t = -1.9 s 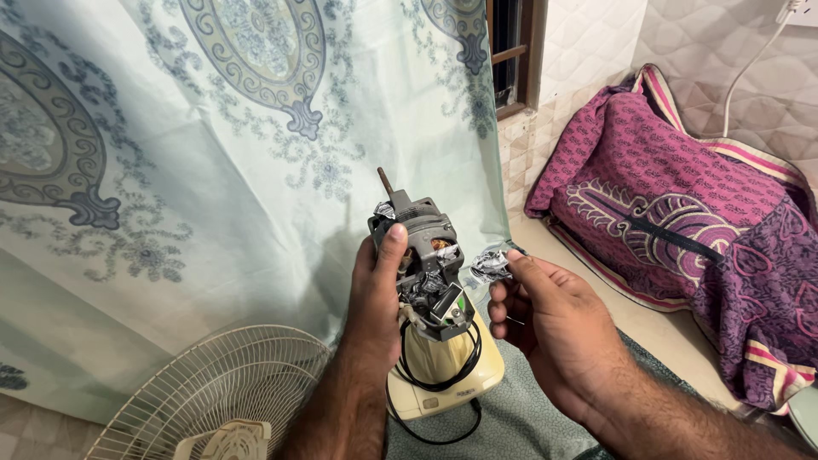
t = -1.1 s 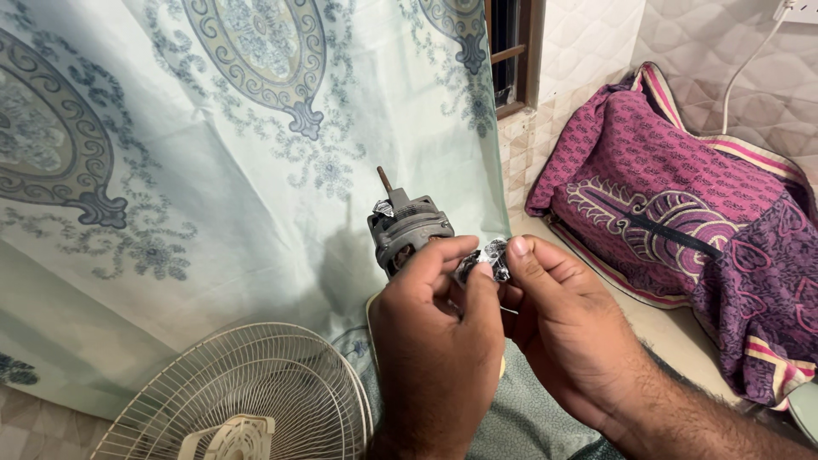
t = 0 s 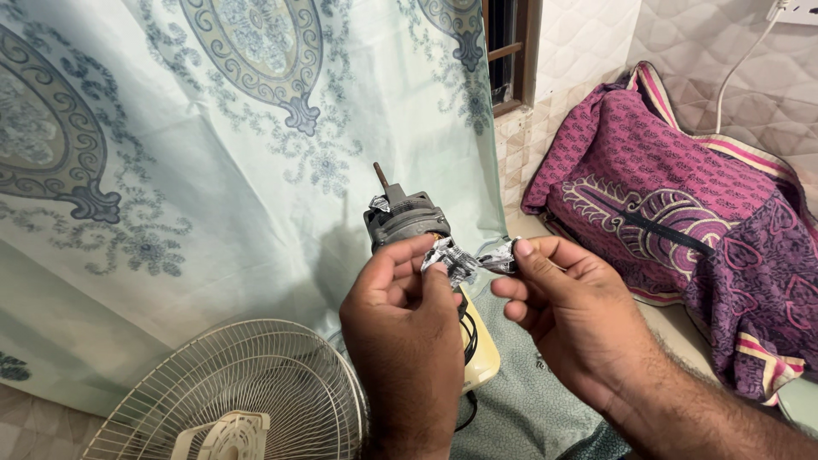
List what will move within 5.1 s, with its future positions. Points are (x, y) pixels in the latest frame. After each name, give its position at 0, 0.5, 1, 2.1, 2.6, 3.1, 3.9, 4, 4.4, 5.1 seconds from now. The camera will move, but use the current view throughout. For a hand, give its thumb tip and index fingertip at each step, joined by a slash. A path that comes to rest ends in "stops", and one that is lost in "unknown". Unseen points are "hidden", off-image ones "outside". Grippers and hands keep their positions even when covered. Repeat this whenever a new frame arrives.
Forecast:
larger crumpled printed paper scrap: (465, 258) (487, 271) (527, 277) (506, 372) (525, 388) (519, 384) (505, 362) (505, 359) (497, 364) (483, 354)
left hand: (443, 264)/(436, 236) (465, 276)/(465, 250) (509, 296)/(508, 269) (508, 375)/(508, 369) (520, 401)/(507, 383) (501, 381)/(496, 377) (486, 363)/(478, 361) (485, 357)/(479, 357) (479, 361)/(471, 358) (472, 350)/(467, 345)
right hand: (525, 244)/(516, 256) (537, 260)/(527, 257) (573, 261)/(563, 264) (559, 343)/(553, 339) (528, 393)/(523, 386) (546, 367)/(532, 368) (547, 381)/(549, 357) (547, 374)/(548, 355) (517, 376)/(519, 372) (498, 355)/(491, 354)

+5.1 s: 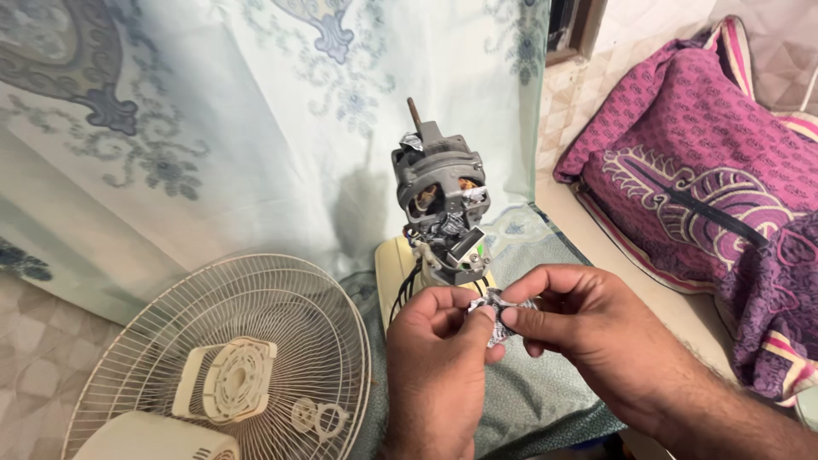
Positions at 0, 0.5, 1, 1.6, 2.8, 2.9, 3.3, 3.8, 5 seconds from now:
larger crumpled printed paper scrap: (498, 316) (495, 289) (490, 303) (484, 308) (486, 305) (485, 302) (478, 287) (466, 283) (466, 282)
smaller crumpled printed paper scrap: (474, 194) (474, 194) (474, 194) (474, 194) (491, 198) (507, 198) (538, 227) (514, 247) (501, 261)
left hand: (487, 310)/(482, 305) (491, 281)/(474, 264) (482, 302)/(470, 276) (456, 296)/(457, 282) (459, 285)/(461, 279) (458, 284)/(457, 277) (451, 271)/(451, 258) (444, 266)/(442, 253) (473, 283)/(465, 258)
right hand: (514, 319)/(506, 317) (525, 295)/(502, 286) (494, 319)/(501, 312) (512, 255)/(503, 248) (515, 199)/(515, 196) (529, 200)/(529, 197) (553, 234)/(538, 207) (515, 250)/(496, 260) (500, 267)/(485, 246)

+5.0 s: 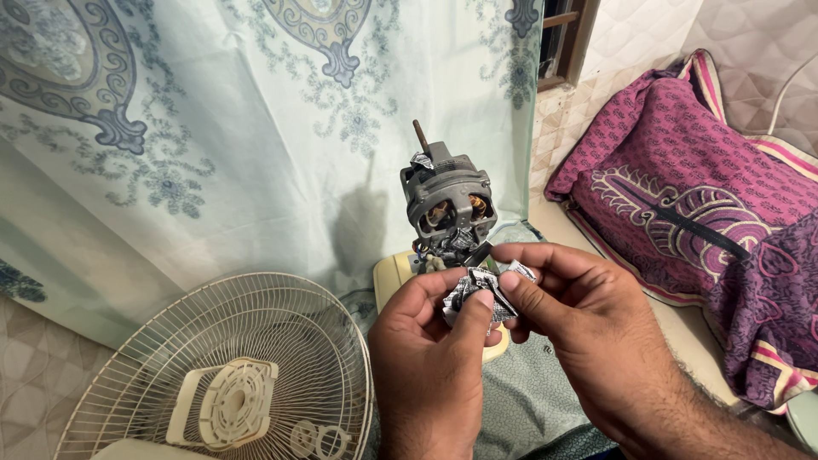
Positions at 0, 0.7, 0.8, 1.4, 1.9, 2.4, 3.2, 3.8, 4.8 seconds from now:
larger crumpled printed paper scrap: (476, 295) (561, 293) (582, 291) (604, 294) (587, 311) (608, 310) (632, 270) (628, 315) (589, 349)
smaller crumpled printed paper scrap: (514, 273) (564, 280) (576, 281) (596, 300) (580, 316) (595, 321) (610, 303) (615, 328) (620, 338)
left hand: (484, 295)/(473, 272) (525, 294)/(528, 276) (538, 294)/(544, 276) (554, 309)/(548, 298) (536, 308)/(534, 317) (557, 318)/(556, 320) (579, 295)/(574, 298) (548, 295)/(554, 310) (516, 313)/(521, 323)
right hand: (509, 280)/(492, 260) (551, 289)/(542, 271) (562, 287)/(556, 282) (568, 307)/(557, 298) (555, 323)/(548, 304) (568, 325)/(566, 322) (596, 310)/(595, 298) (617, 331)/(618, 327) (588, 388)/(574, 362)

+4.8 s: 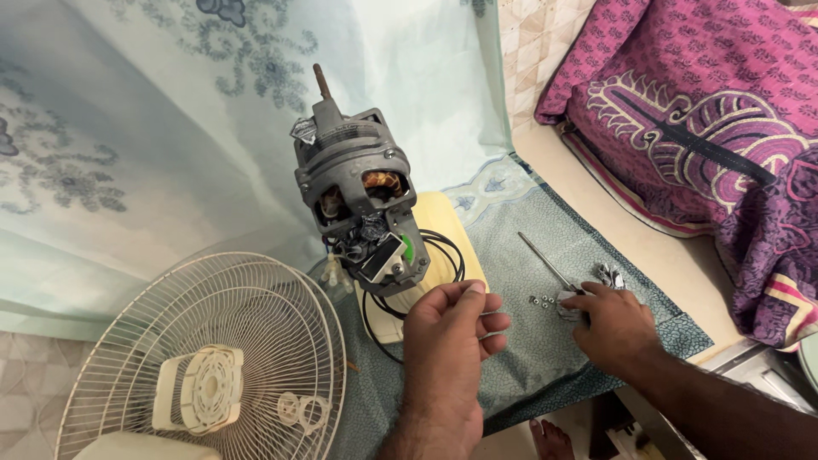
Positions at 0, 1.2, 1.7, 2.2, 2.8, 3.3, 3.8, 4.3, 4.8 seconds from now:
larger crumpled printed paper scrap: (571, 304) (593, 277) stops
black-handled screwdriver: (567, 284) (575, 292) (574, 289) (568, 265) (513, 220) (470, 80) (366, 87) (307, 84) (229, 83)
left hand: (477, 282)/(486, 291) (431, 282)/(449, 289) (395, 293)/(410, 296) (390, 289)/(385, 284) (396, 284)/(380, 278) (398, 278)/(356, 250) (422, 279)/(402, 220) (421, 274)/(410, 230) (421, 271)/(414, 230)
right hand: (580, 331)/(567, 304) (584, 317)/(602, 290) (583, 335)/(588, 305) (575, 279)/(574, 260) (550, 137)/(556, 121) unknown

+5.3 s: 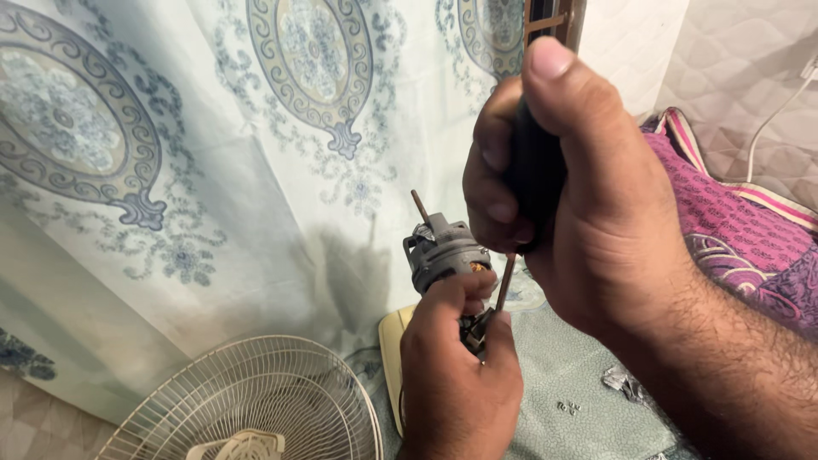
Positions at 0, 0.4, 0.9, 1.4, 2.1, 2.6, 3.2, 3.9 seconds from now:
black-handled screwdriver: (532, 198) (542, 180) (514, 185) (528, 174) (581, 185) (516, 173) (512, 180) (511, 188)
left hand: (505, 326)/(488, 285) (511, 258)/(501, 192) (518, 261)/(503, 212) (509, 265)/(514, 231) (523, 281)/(541, 257) (515, 243)/(523, 225) (516, 271)/(511, 250) (494, 272)/(510, 245)
right hand: (558, 51)/(503, 158) (566, 65)/(520, 160) (569, 45)/(476, 152) (443, 111)/(467, 150) (618, 39)/(548, 208) (499, 139)/(493, 115) (563, 111)/(531, 85) (498, 133)/(500, 75)

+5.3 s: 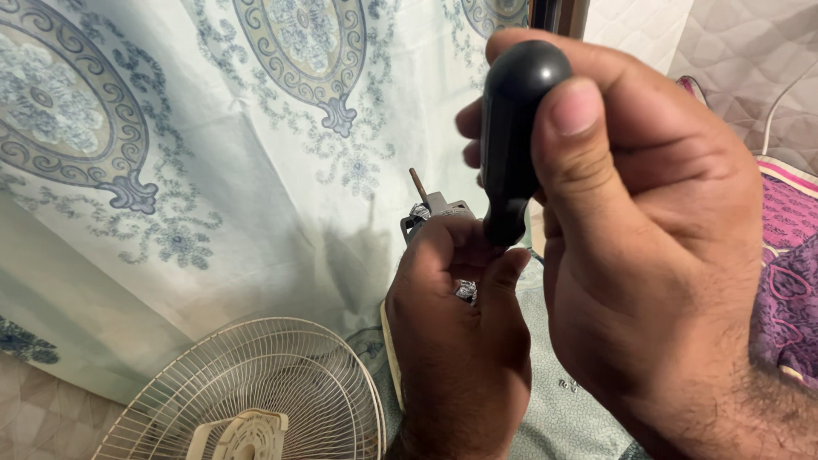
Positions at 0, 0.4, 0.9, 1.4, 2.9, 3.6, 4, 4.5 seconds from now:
black-handled screwdriver: (511, 166) (520, 170) (529, 176) (529, 168) (507, 172) (491, 172) stops
left hand: (513, 250)/(499, 244) (510, 256)/(506, 249) (508, 259)/(521, 254) (512, 256)/(511, 264) (514, 262)/(504, 268) (487, 259)/(507, 251) (486, 264)/(499, 251) (497, 255)/(499, 243)
right hand: (555, 70)/(506, 51) (616, 69)/(554, 67) (581, 114)/(546, 130) (629, 50)/(539, 68) (508, 134)/(501, 112) (499, 126)/(494, 93) (469, 153)/(480, 118) (541, 86)/(486, 60)

